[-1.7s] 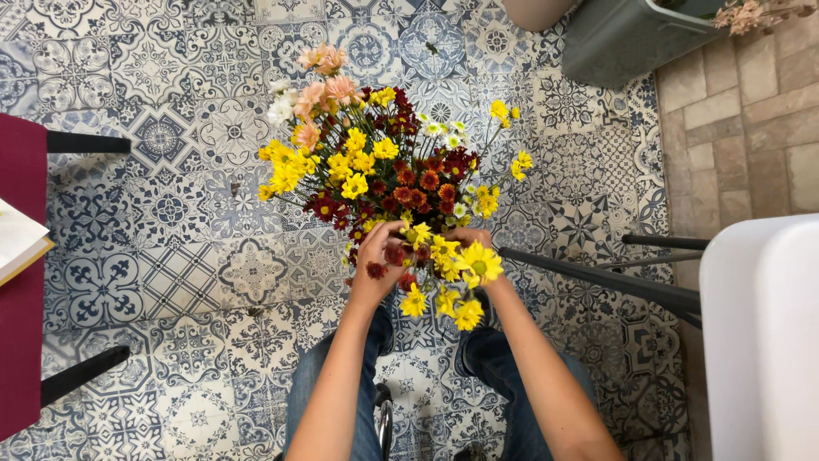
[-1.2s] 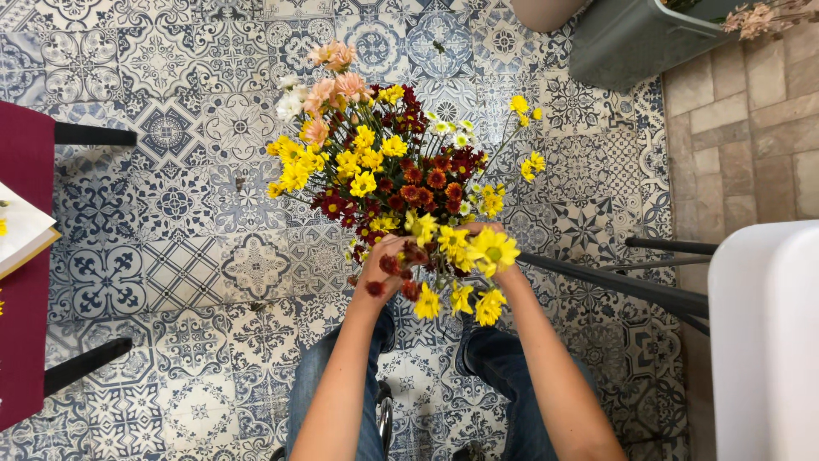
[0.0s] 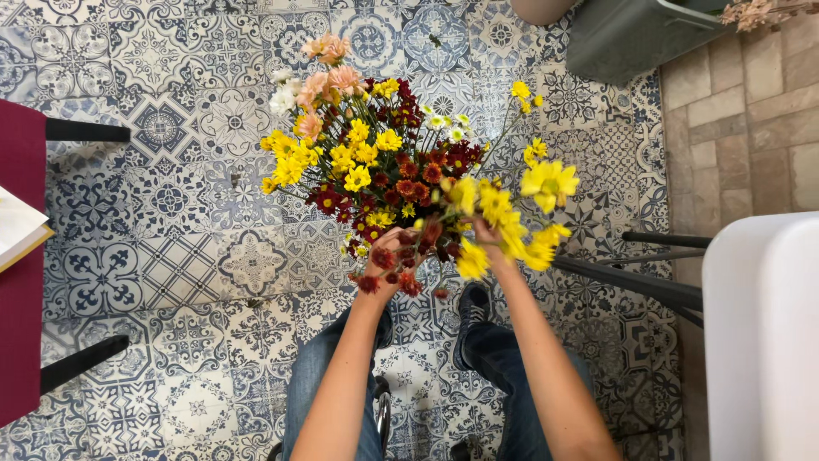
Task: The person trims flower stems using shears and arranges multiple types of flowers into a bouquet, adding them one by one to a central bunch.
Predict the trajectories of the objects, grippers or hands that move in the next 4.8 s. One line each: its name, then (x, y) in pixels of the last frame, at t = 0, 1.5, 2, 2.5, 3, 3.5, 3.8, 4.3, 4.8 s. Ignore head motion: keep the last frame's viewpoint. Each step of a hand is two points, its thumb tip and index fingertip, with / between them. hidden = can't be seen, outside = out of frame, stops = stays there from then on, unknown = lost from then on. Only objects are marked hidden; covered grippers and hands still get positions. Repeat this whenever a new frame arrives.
large yellow chrysanthemum stem: (507, 220) (529, 226) outside outside outside hidden outside outside outside
dark red chrysanthemum sprig: (403, 262) (424, 267) hidden hidden hidden hidden hidden hidden hidden
left hand: (420, 249)/(420, 256) (443, 308)/(409, 234) outside outside outside unknown
right hand: (467, 215)/(467, 214) (478, 241)/(472, 235) outside outside outside outside outside outside outside

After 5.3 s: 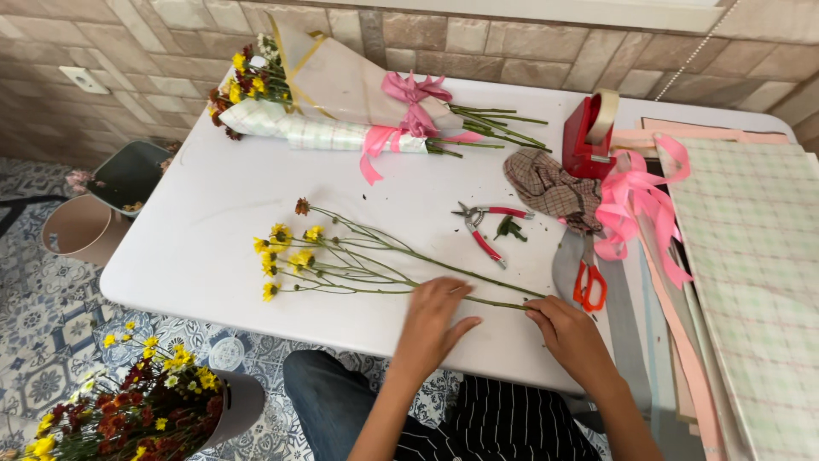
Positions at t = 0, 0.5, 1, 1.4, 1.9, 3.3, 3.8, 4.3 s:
red-handled pruning shears: (484, 225) (484, 225) (484, 225) (484, 225) (484, 225) (552, 247) (582, 346) (574, 348)
brown plaid cloth: (553, 188) (553, 188) (539, 176) (541, 258) (537, 279) (567, 203) stops
left hand: (483, 319)/(473, 288) (480, 296)/(487, 292) (488, 299)/(484, 300) (487, 289)/(485, 291) (478, 284)/(478, 293) (482, 284)/(481, 289) stops
right hand: (530, 315)/(526, 308) (531, 241)/(532, 227) (555, 204)/(550, 178) (542, 263)/(558, 258) (555, 288)/(536, 262) (559, 227)/(526, 218) (565, 329)/(554, 338) (556, 325)/(551, 343)

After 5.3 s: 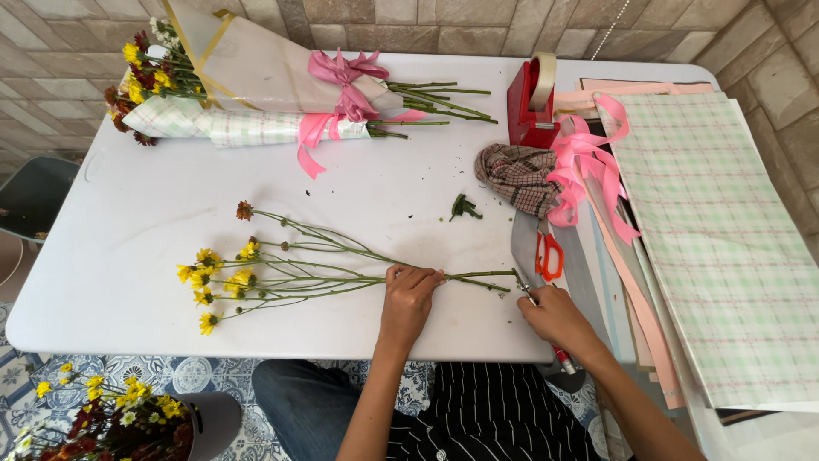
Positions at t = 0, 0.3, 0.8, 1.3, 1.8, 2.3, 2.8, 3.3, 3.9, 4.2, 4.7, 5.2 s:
large yellow chrysanthemum stem: (330, 282) (329, 281) (329, 282) (338, 273) (376, 261) (364, 277) (348, 269) (351, 256) (353, 263) (346, 259) (332, 240) (332, 240)
sparse rust-red flower stem: (362, 250) (362, 249) (364, 250) (365, 250) (371, 247) (364, 250) (365, 247) (360, 226) (365, 251) (355, 254) (293, 322) (293, 322)
red-handled pruning shears: (541, 320) (541, 320) (543, 310) (537, 242) (506, 227) (492, 223) (495, 227) (495, 227) (495, 227) (495, 227) (495, 227) hidden
left hand: (441, 276)/(444, 278) (442, 278)/(445, 280) (441, 277)/(443, 280) (448, 283)/(450, 282) (481, 294)/(481, 298) (474, 289)/(473, 295) (420, 286)/(420, 288) (417, 274)/(414, 277) (410, 279)/(409, 279) (404, 281)/(400, 280) (315, 349)/(313, 350) outside
right hand: (526, 304)/(531, 322) (522, 305)/(529, 325) (523, 298)/(533, 305) (505, 227)/(522, 240) (457, 231)/(483, 198) (455, 233)/(469, 203) (431, 269)/(425, 262) (441, 255)/(436, 252) (447, 266)/(439, 265) (436, 265)/(429, 255) (328, 334)/(318, 333) outside

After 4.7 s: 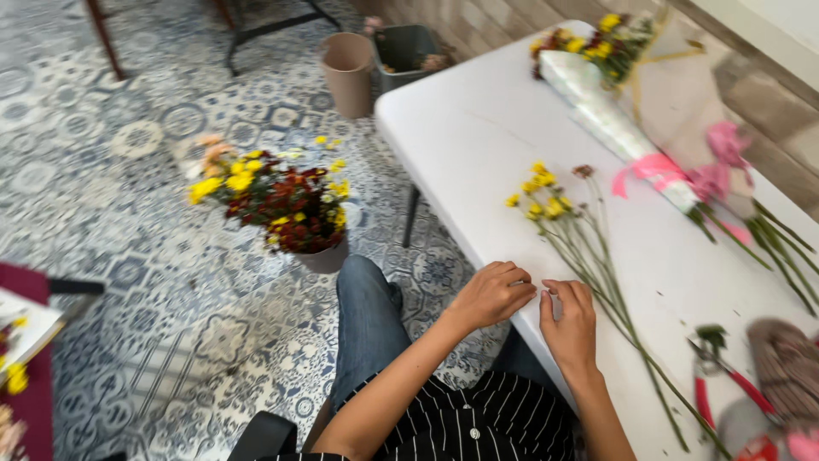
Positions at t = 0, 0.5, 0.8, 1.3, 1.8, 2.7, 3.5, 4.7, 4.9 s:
dark red chrysanthemum sprig: hidden hidden hidden (287, 225) (306, 230) (315, 228) (320, 236) (347, 233) (353, 240)
left hand: (535, 292)/(529, 291) (362, 261)/(364, 259) (291, 251)/(292, 243) (257, 225)/(255, 223) (279, 230)/(277, 222) (287, 221)/(297, 214) (287, 212)/(292, 191) (297, 232)/(300, 224) (303, 228)/(296, 218)
right hand: (547, 294)/(544, 286) (376, 257)/(371, 253) (309, 250)/(304, 247) (307, 224)/(303, 224) (338, 229)/(332, 224) (323, 233)/(323, 225) (327, 249)/(332, 248) (336, 227)/(338, 228) (346, 233)/(345, 234)

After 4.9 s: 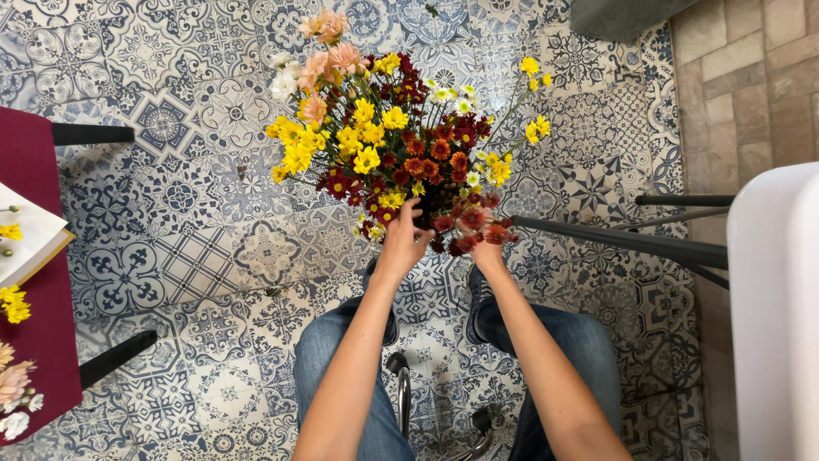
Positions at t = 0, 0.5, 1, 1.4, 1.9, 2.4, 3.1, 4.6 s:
dark red chrysanthemum sprig: (473, 227) (494, 235) (494, 237) (488, 240) (492, 249) (496, 243) (449, 249) (459, 257)
small yellow chrysanthemum stem: (525, 122) (525, 122) (525, 122) (525, 122) (525, 122) (525, 122) (525, 122) (501, 160)
left hand: (430, 229)/(422, 203) (426, 232)/(442, 213) (441, 236)/(438, 219) (444, 224)/(431, 215) (444, 257)/(447, 224) (412, 251)/(443, 218) (403, 229)/(423, 219) (429, 219)/(435, 203)
right hand: (470, 215)/(465, 211) (497, 209)/(488, 207) (483, 208)/(481, 209) (481, 210)/(480, 210) (469, 218)/(467, 215) (477, 219)/(476, 210) (474, 243)/(476, 205) (489, 164)/(470, 176)

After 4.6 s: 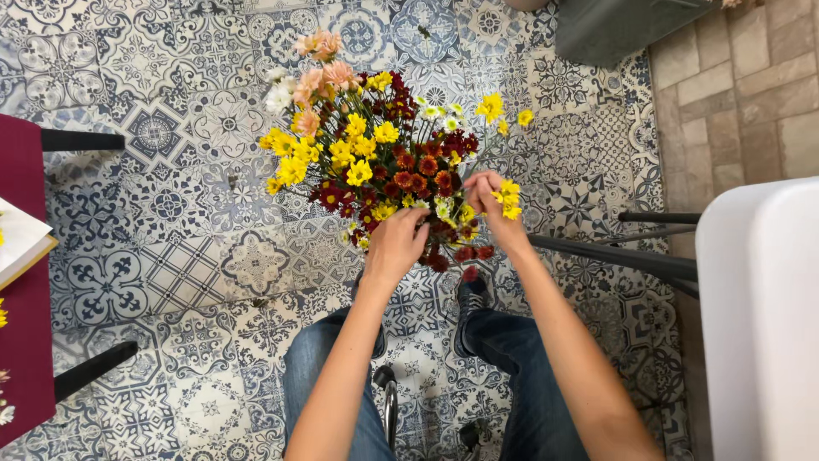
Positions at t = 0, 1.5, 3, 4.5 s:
small yellow chrysanthemum stem: (493, 173) (487, 178) (484, 177) (494, 213)
left hand: (423, 229)/(429, 214) (432, 204)/(439, 196) (423, 201)/(427, 189) (431, 250)/(444, 231)
right hand: (481, 177)/(463, 188) (465, 214)/(470, 179) (493, 202)/(489, 191) (476, 274)/(492, 209)

